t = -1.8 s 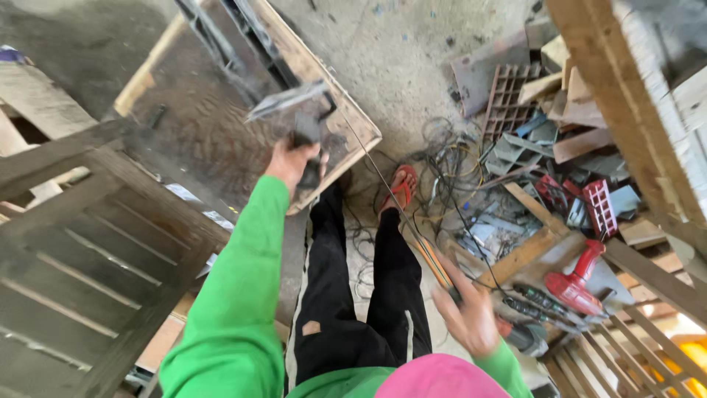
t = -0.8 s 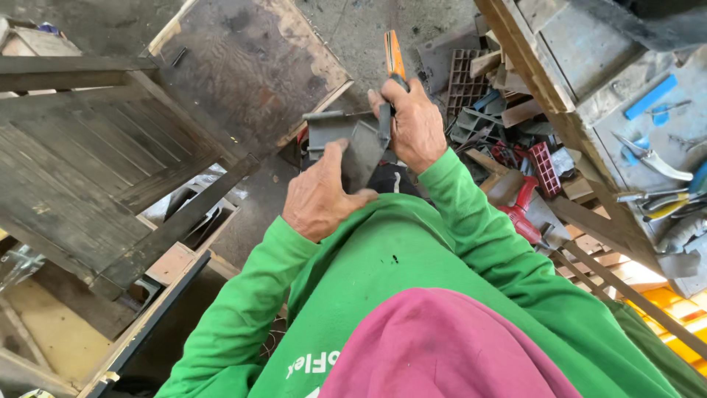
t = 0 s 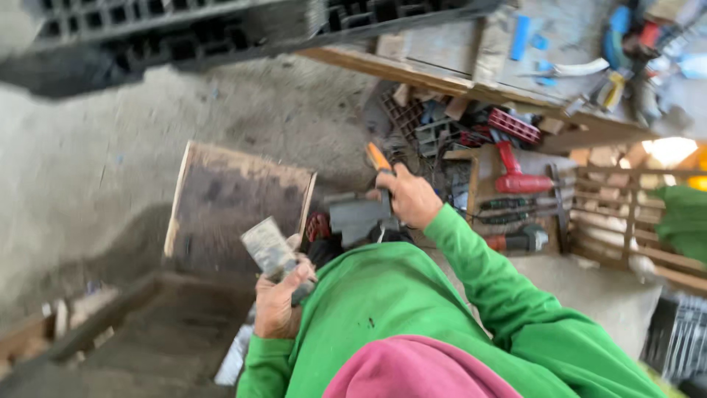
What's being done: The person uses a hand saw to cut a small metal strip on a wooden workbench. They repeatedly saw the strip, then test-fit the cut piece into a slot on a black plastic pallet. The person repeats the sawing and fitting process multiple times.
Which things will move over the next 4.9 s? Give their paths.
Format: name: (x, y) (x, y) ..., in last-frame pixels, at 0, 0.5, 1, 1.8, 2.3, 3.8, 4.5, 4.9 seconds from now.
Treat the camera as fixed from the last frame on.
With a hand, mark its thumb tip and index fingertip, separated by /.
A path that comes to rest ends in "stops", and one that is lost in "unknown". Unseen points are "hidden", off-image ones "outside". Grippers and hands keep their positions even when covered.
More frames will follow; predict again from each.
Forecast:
hand saw with orange and black handle: (371, 147) (557, 175) outside (688, 212) (693, 85) outside outside hidden
small flat gray strip: (276, 256) (379, 182) (534, 88) (502, 120) (489, 131) (235, 26) (191, 75) (166, 69)
ribbed dark gray plastic offcut: (360, 218) (431, 223) (547, 182) hidden hidden hidden hidden hidden
left hand: (306, 265)/(299, 239) (371, 252)/(411, 178) (527, 128)/(565, 108) (460, 142)/(452, 137) (493, 119)/(498, 127) outside (125, 62)/(138, 70) (126, 77)/(128, 78)
right hand: (378, 194)/(384, 185) (492, 239)/(489, 241) (597, 213)/(633, 206) (599, 247)/(636, 244) (618, 183)/(671, 157) outside (281, 79)/(265, 50) (207, 68)/(216, 75)

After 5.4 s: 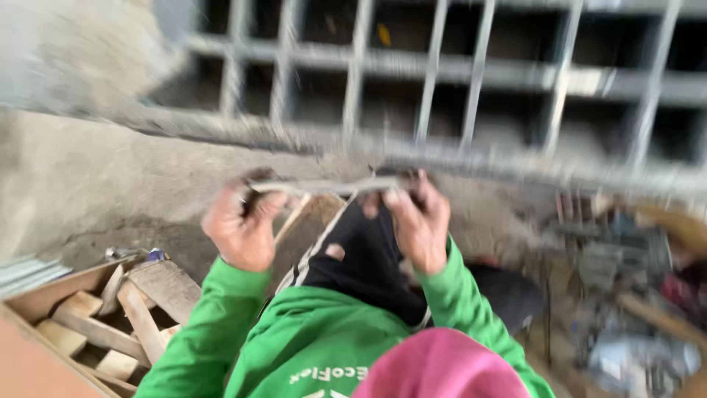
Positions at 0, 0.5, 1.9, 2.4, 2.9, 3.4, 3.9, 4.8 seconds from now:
small flat gray strip: (326, 186) (359, 154) (349, 165) (356, 167) (352, 173) (351, 177) (352, 174) (361, 218)
left hand: (281, 191)/(269, 172) (318, 164)/(293, 157) (310, 175)/(299, 183) (327, 178)/(313, 167) (351, 186)/(314, 179) (351, 183)/(316, 178) (352, 178)/(318, 182) (358, 226)/(348, 209)
right hand: (392, 194)/(383, 191) (418, 168)/(413, 167) (405, 178)/(405, 173) (408, 177)/(400, 169) (406, 178)/(398, 172) (405, 179)/(396, 174) (405, 178)/(397, 174) (408, 225)/(400, 219)

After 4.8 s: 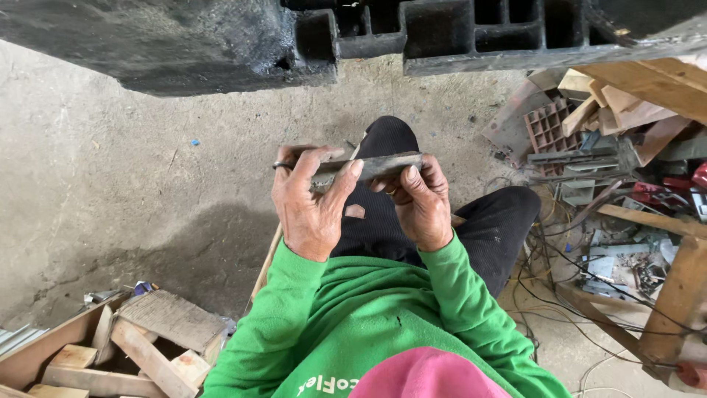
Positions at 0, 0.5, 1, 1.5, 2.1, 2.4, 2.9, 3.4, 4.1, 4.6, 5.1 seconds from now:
small flat gray strip: (359, 167) (359, 153) (354, 131) (358, 121) (353, 116) (354, 116) (352, 125) stops
left hand: (359, 167)/(343, 152) (355, 155)/(331, 153) (355, 134)/(329, 134) (364, 123)/(333, 117) (353, 115)/(324, 111) (356, 120)/(328, 121) (350, 126)/(323, 125) (347, 124)/(317, 122) stops
right hand: (413, 168)/(402, 165) (406, 152)/(401, 145) (407, 124)/(402, 100) (416, 114)/(405, 101) (414, 114)/(400, 120) (417, 116)/(405, 118) (411, 118)/(396, 115) (406, 120)/(388, 117) (408, 119)/(396, 117) (405, 119)/(391, 118) (403, 123)/(392, 121)

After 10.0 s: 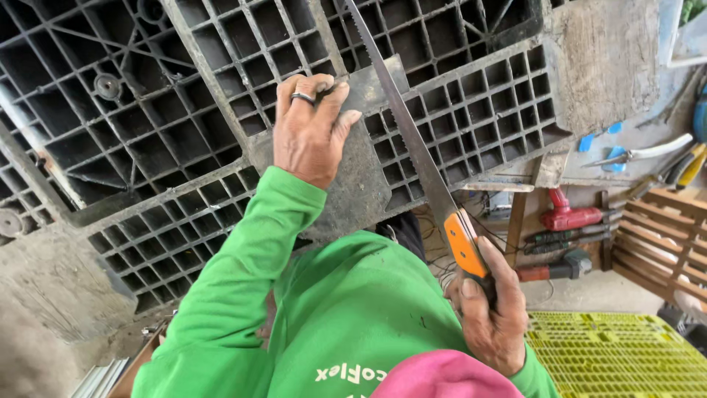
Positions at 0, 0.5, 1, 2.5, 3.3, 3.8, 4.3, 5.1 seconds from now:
hand saw with orange and black handle: (431, 182) (405, 176) (400, 168) (446, 97) (377, 246) (271, 262) (278, 257) (270, 267)
small flat gray strip: (359, 88) (357, 68) (355, 72) (329, 83) (299, 315) (271, 266) (270, 245) (272, 244)
left hand: (357, 117)/(339, 86) (351, 102)/(339, 64) (349, 105)/(334, 54) (330, 99)/(307, 70) (299, 330)/(300, 329) (266, 272)/(264, 275) (266, 248)/(260, 248) (267, 246)/(266, 250)
right hand: (471, 285)/(485, 248) (438, 269)/(450, 233) (437, 264)/(444, 218) (472, 193)/(494, 151) (411, 295)/(397, 276) (307, 284)/(301, 261) (297, 276)/(298, 257) (286, 278)/(282, 265)

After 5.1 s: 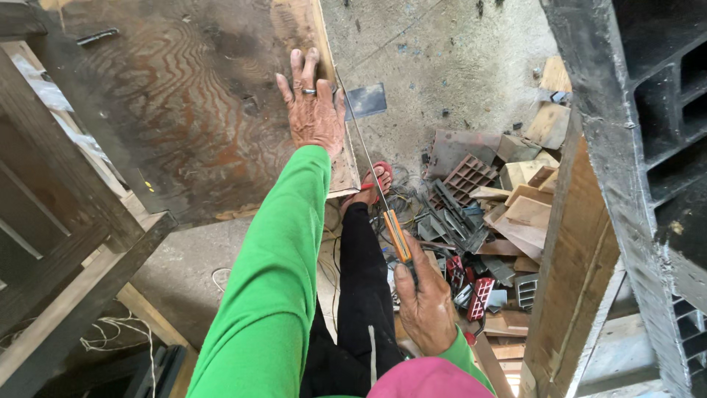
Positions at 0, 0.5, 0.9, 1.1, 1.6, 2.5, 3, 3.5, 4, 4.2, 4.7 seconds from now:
hand saw with orange and black handle: (379, 191) (373, 187) (367, 173) (344, 159) (368, 166) (351, 142) (365, 168) (347, 97) (353, 97) (349, 88) (350, 108)
small flat gray strip: (350, 104) (348, 103) (346, 95) (345, 88) (342, 86) (346, 109) (345, 103) (348, 91) (355, 96) (351, 83) (349, 84)
left hand: (341, 91)/(329, 89) (336, 95)/(327, 83) (337, 91)/(329, 81) (333, 87)/(328, 76) (331, 84)/(325, 82) (334, 90)/(325, 70) (334, 82)/(323, 40) (337, 80)/(318, 43) (342, 78)/(323, 37) (340, 71)/(320, 33) (339, 64)/(319, 25)
right hand: (400, 265)/(408, 230) (393, 260)/(400, 222) (380, 245)/(387, 207) (369, 238)/(378, 203) (392, 251)/(401, 217) (374, 205)/(380, 169) (388, 239)/(393, 202) (366, 174)/(374, 141) (369, 168)/(376, 138) (369, 170)/(376, 135) (365, 156)/(371, 124)

